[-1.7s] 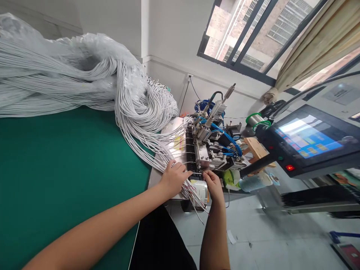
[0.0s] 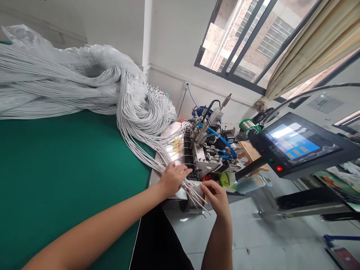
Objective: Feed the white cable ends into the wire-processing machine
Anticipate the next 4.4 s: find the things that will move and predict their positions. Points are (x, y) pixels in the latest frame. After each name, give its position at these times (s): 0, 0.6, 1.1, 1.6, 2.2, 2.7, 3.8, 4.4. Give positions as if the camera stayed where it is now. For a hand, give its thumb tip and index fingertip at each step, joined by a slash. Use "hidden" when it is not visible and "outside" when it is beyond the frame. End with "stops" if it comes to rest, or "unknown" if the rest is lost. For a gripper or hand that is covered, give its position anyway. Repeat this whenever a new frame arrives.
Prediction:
left hand: (181, 179)/(191, 170) (185, 175)/(188, 173) (182, 170)/(190, 165) (182, 173)/(184, 176) (178, 175)/(191, 174) (178, 176)/(190, 175) (183, 174)/(192, 170) (183, 174)/(190, 170)
right hand: (202, 185)/(201, 188) (192, 184)/(186, 180) (199, 174)/(198, 173) (207, 172)/(202, 170) (203, 174)/(201, 176) (202, 174)/(202, 180) (204, 184)/(202, 185) (204, 176)/(202, 176)

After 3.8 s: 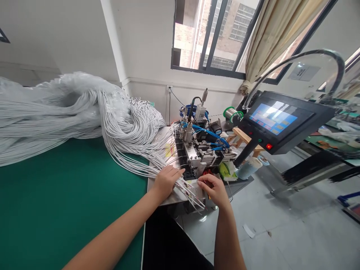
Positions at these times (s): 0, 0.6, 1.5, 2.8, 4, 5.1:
left hand: (178, 176)/(185, 170) (177, 176)/(184, 171) (175, 179)/(184, 177) (175, 181)/(185, 175) (175, 174)/(181, 172) (173, 178)/(184, 174)
right hand: (199, 181)/(198, 182) (197, 173)/(196, 173) (197, 174)/(196, 175) (198, 172)/(199, 178) (197, 171)/(197, 172) (197, 170)/(198, 176)

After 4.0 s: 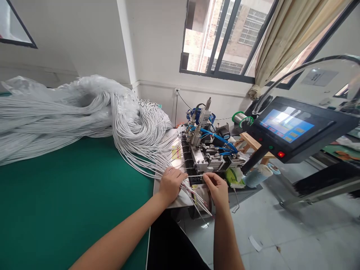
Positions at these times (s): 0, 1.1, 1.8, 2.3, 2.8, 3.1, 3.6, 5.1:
left hand: (182, 177)/(188, 176) (179, 182)/(191, 178) (180, 182)/(190, 180) (179, 181)/(188, 176) (179, 179)/(188, 176) (183, 177)/(185, 180) (183, 179)/(189, 180) (186, 187)/(188, 189)
right hand: (204, 176)/(203, 177) (203, 175)/(205, 181) (204, 177)/(206, 184) (210, 178)/(210, 185) (208, 180)/(208, 186) (206, 181)/(204, 183) (197, 179)/(196, 183) (202, 179)/(203, 183)

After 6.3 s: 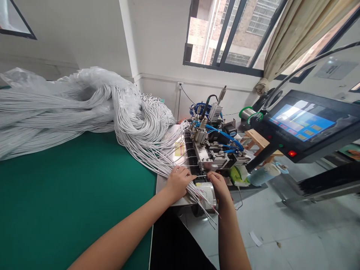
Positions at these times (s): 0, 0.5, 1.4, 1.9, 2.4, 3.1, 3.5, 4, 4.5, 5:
left hand: (185, 182)/(196, 177) (184, 183)/(194, 176) (183, 183)/(195, 178) (190, 181)/(196, 173) (186, 182)/(191, 179) (187, 185)/(192, 184) (186, 182)/(196, 177) stops
right hand: (207, 175)/(210, 180) (210, 176)/(211, 182) (205, 182)/(205, 185) (208, 177)/(208, 181) (210, 177)/(210, 182) (206, 176)/(206, 182) (208, 176)/(209, 180) stops

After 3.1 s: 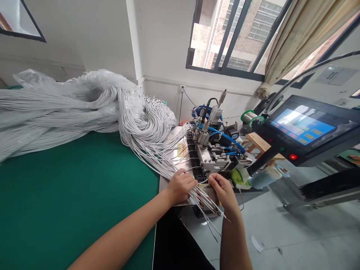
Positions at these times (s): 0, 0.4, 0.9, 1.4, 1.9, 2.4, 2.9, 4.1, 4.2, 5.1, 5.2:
left hand: (190, 185)/(195, 185) (189, 183)/(199, 178) (190, 179)/(196, 179) (189, 181)/(197, 179) (188, 183)/(196, 179) (187, 182)/(195, 177) (190, 178)/(192, 182) (189, 187)/(196, 184) (190, 186)/(195, 185) (189, 186)/(197, 179) (189, 186)/(197, 179)
right hand: (209, 177)/(209, 183) (210, 177)/(211, 182) (210, 176)/(212, 180) (210, 176)/(212, 181) (210, 176)/(212, 182) (216, 177)/(216, 183) (209, 192)/(207, 188) (218, 177)/(214, 181) (217, 178)/(214, 180) (209, 175)/(213, 181) (209, 176)/(212, 181)

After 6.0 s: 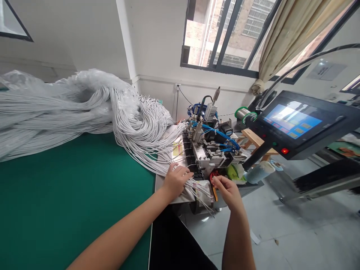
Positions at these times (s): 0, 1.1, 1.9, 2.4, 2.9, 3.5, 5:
right hand: (214, 178)/(212, 185) (204, 174)/(205, 177) (206, 172)/(209, 178) (205, 173)/(207, 178) (208, 174)/(210, 181) (208, 185)/(208, 184) (205, 172)/(205, 176)

